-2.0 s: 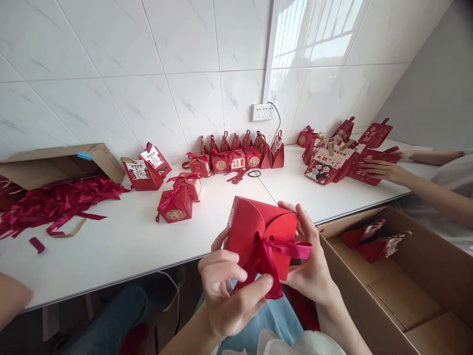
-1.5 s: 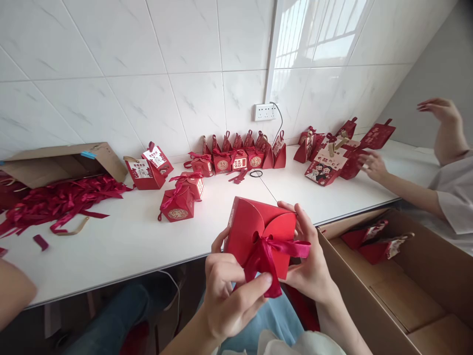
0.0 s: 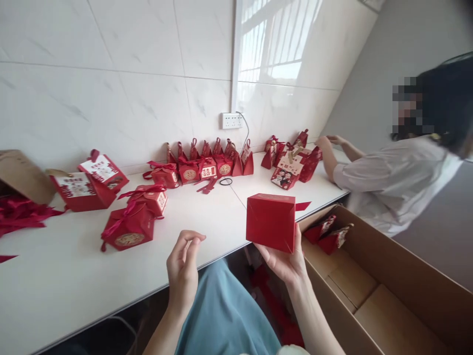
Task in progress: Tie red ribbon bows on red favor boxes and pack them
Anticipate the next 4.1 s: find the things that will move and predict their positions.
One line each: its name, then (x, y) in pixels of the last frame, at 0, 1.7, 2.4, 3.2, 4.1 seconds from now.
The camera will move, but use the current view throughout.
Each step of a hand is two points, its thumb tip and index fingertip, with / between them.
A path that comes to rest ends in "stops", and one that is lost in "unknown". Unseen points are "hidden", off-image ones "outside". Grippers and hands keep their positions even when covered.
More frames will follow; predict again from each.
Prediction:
red favor box with ribbon bow: (271, 222) (339, 220) (388, 234) (375, 253) (369, 311)
right hand: (295, 221)/(266, 218) (311, 252)/(346, 224) (408, 256)/(379, 248) (370, 280)/(403, 271) unknown

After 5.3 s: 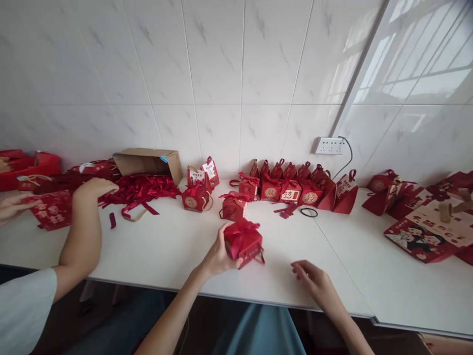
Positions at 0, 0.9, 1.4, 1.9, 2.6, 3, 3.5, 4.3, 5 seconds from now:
red favor box with gold emblem, rope handles and ribbon: (243, 242) (260, 226) (253, 221) (278, 219) (258, 225) (261, 224) (263, 226) stops
left hand: (240, 254)/(229, 220) (251, 217)/(242, 224) (235, 221)/(228, 224) (234, 215)/(232, 219) (253, 219)/(250, 223) (255, 224)/(252, 224) (253, 224)/(244, 229) (253, 229)/(247, 233) (251, 229)/(243, 232)
right hand: (294, 259)/(291, 266) (274, 232)/(282, 242) (294, 212)/(300, 221) (321, 194)/(312, 204) (265, 220)/(266, 223) (268, 219)/(275, 224) (275, 225)/(283, 236) (275, 232)/(282, 241) (279, 236)/(282, 239)

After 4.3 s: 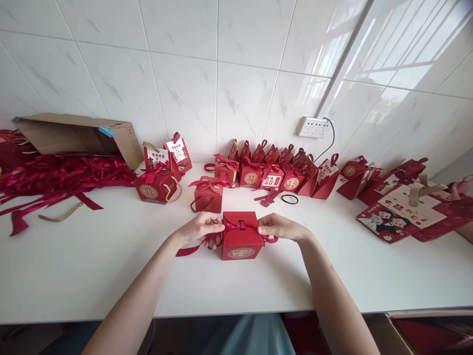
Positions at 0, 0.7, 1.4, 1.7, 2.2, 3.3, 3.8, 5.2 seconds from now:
red favor box with gold emblem, rope handles and ribbon: (241, 236) (241, 236) (241, 238) (241, 237) (242, 243) (235, 232) (236, 242) (234, 297)
left hand: (228, 227)/(220, 233) (225, 228)/(216, 232) (224, 227)/(214, 234) (208, 226)/(203, 232) (228, 163)/(236, 175) (204, 175)/(190, 197) (227, 233)/(217, 244) (204, 286)/(193, 301)
right hand: (256, 230)/(262, 238) (260, 235)/(262, 236) (263, 234)/(270, 235) (280, 223)/(281, 228) (275, 168)/(257, 184) (282, 191)/(284, 208) (254, 233)/(258, 241) (264, 280)/(268, 287)

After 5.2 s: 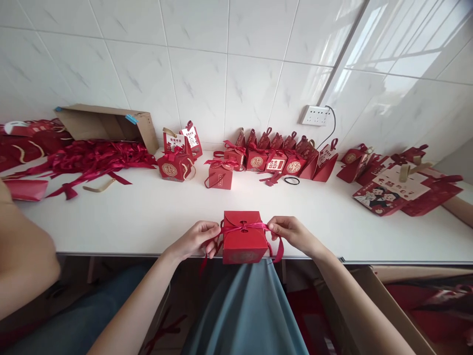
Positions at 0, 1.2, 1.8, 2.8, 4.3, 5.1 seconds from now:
left hand: (222, 227)/(212, 241) (224, 235)/(226, 236) (243, 230)/(244, 226) (246, 226)/(242, 221) (230, 225)/(228, 229) (242, 214)/(244, 216)
right hand: (268, 224)/(270, 235) (275, 221)/(269, 224) (266, 221)/(265, 228) (261, 205)/(260, 212) (270, 224)/(275, 235) (250, 208)/(247, 214)

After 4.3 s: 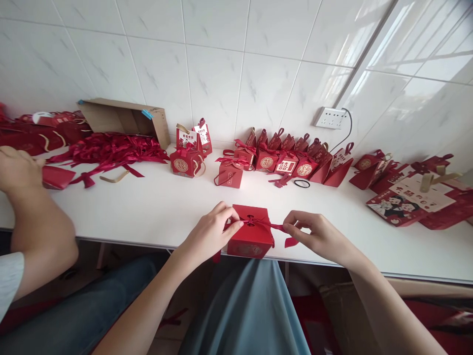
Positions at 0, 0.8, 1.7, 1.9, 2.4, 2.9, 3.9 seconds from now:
left hand: (241, 222)/(237, 226) (253, 212)/(255, 215) (234, 212)/(241, 215) (243, 217)/(241, 219) (244, 211)/(245, 215) (247, 211)/(246, 212) (242, 212)/(242, 215)
right hand: (281, 225)/(286, 236) (263, 207)/(258, 213) (252, 212)/(247, 215) (251, 214)/(249, 219) (255, 213)/(254, 215) (256, 210)/(258, 212) (260, 201)/(268, 216)

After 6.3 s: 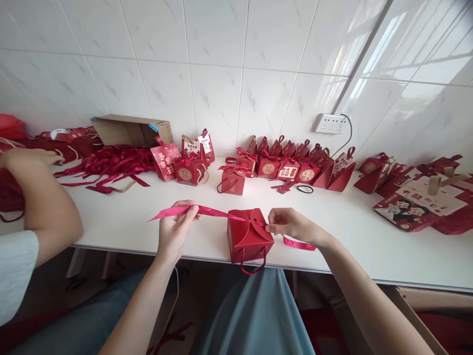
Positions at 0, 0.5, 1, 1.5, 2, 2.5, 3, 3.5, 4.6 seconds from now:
left hand: (198, 207)/(195, 205) (214, 224)/(212, 225) (225, 225)/(226, 228) (211, 221)/(210, 223) (178, 208)/(178, 205) (152, 201)/(149, 196) (158, 190)/(157, 195) (175, 182)/(173, 185) (232, 217)/(226, 227)
right hand: (265, 228)/(272, 228) (281, 213)/(282, 217) (283, 225)/(282, 220) (260, 221)/(269, 227) (265, 214)/(274, 227) (284, 220)/(283, 217) (309, 188)/(305, 196) (311, 172)/(300, 181) (258, 216)/(262, 224)

